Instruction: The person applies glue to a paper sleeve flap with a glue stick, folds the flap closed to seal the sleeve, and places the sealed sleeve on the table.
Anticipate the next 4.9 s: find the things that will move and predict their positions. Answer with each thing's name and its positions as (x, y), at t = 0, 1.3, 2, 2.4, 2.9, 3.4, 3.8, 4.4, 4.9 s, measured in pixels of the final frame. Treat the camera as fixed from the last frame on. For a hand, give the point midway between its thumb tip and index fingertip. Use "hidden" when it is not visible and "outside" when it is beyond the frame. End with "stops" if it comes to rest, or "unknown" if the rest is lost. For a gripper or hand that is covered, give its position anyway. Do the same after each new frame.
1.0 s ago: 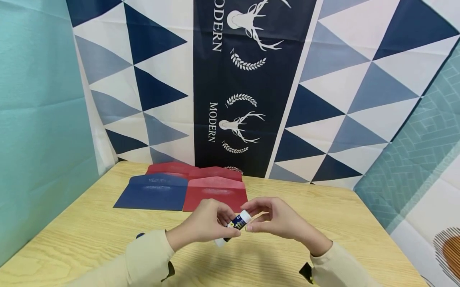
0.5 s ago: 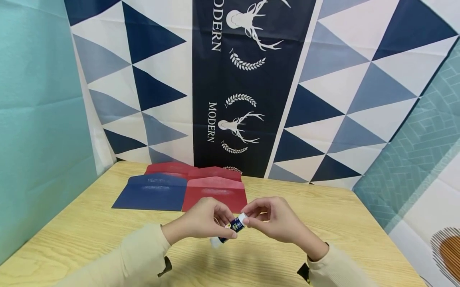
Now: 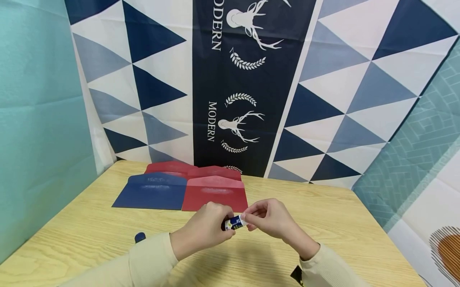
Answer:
blue and white glue stick: (230, 225) (229, 231) (231, 237) (229, 247) (233, 235) (238, 223) (240, 213) (247, 210) (262, 203)
left hand: (240, 228) (242, 239) (242, 239) (240, 246) (243, 235) (243, 226) (247, 218) (247, 216) (202, 178)
right hand: (250, 217) (248, 223) (246, 225) (246, 238) (247, 229) (251, 216) (253, 208) (256, 208) (269, 201)

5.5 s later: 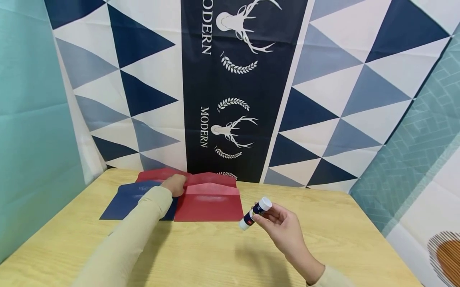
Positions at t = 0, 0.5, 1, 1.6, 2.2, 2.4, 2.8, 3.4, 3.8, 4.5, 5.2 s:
blue and white glue stick: (255, 213) (256, 215) (257, 215) (262, 220) (250, 232) (241, 229) (231, 232) (213, 239) (207, 235) (213, 236) (239, 237)
red paper envelope: (210, 203) (212, 205) (219, 212) (225, 250) (220, 280) (220, 279) (219, 281) (211, 283) (207, 276) (211, 265) (219, 262)
left hand: (190, 189) (195, 190) (201, 195) (207, 216) (201, 238) stops
right hand: (263, 211) (263, 212) (265, 211) (270, 216) (259, 227) (249, 226) (238, 226) (218, 236) (212, 236) (217, 237) (243, 236)

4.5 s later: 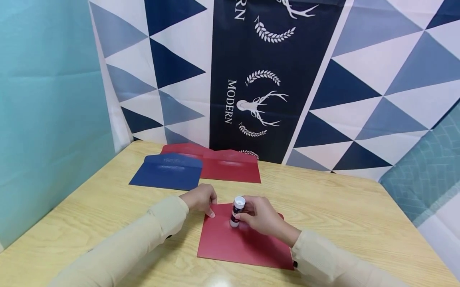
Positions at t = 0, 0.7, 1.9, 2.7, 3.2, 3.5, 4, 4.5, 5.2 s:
blue and white glue stick: (237, 212) (264, 215) (246, 215) (261, 216) (240, 210) (234, 211) (245, 217) (262, 220) (275, 208)
right hand: (241, 213) (268, 215) (250, 217) (266, 216) (245, 212) (237, 212) (249, 220) (266, 221) (282, 208)

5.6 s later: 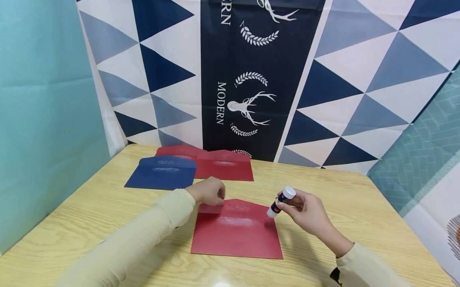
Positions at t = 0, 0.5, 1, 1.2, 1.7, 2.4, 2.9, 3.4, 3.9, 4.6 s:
left hand: (230, 203) (245, 201) (243, 208) (242, 215) (255, 222) (249, 217) (240, 216) (231, 213) (228, 216) (241, 217)

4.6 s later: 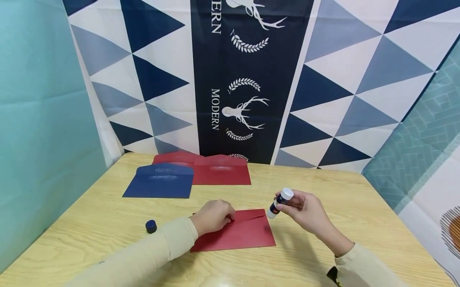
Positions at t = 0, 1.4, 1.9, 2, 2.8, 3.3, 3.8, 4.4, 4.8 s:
blue and white glue stick: (280, 203) (280, 201) (278, 203) (278, 203) (281, 203) (283, 202) (292, 203) (299, 205) (304, 206)
red paper envelope: (233, 230) (232, 230) (232, 229) (232, 230) (231, 230) (231, 230) (231, 230) (235, 228) (243, 222)
left hand: (239, 220) (248, 219) (231, 219) (230, 220) (217, 220) (213, 218) (208, 225) (211, 222) (223, 206)
right hand: (284, 201) (284, 199) (283, 200) (283, 201) (285, 200) (288, 200) (296, 201) (303, 202) (308, 203)

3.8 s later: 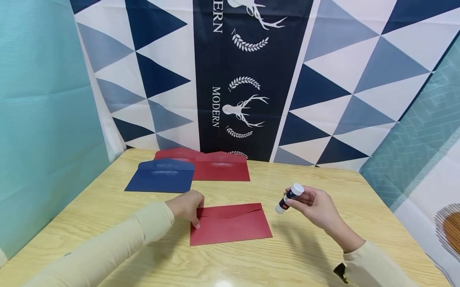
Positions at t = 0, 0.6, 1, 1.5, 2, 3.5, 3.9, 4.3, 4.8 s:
blue and white glue stick: (289, 199) (296, 200) (301, 201) (305, 203) (303, 202) (288, 198) (293, 201) (293, 199) (287, 197)
red paper envelope: (230, 224) (233, 222) (242, 217) (272, 194) (283, 194) (281, 199) stops
left hand: (208, 219) (210, 216) (222, 201) (257, 181) (272, 180) (159, 167) (144, 163) (148, 171) (145, 175)
right hand: (293, 196) (300, 197) (305, 198) (311, 201) (309, 200) (295, 198) (298, 201) (299, 199) (291, 194)

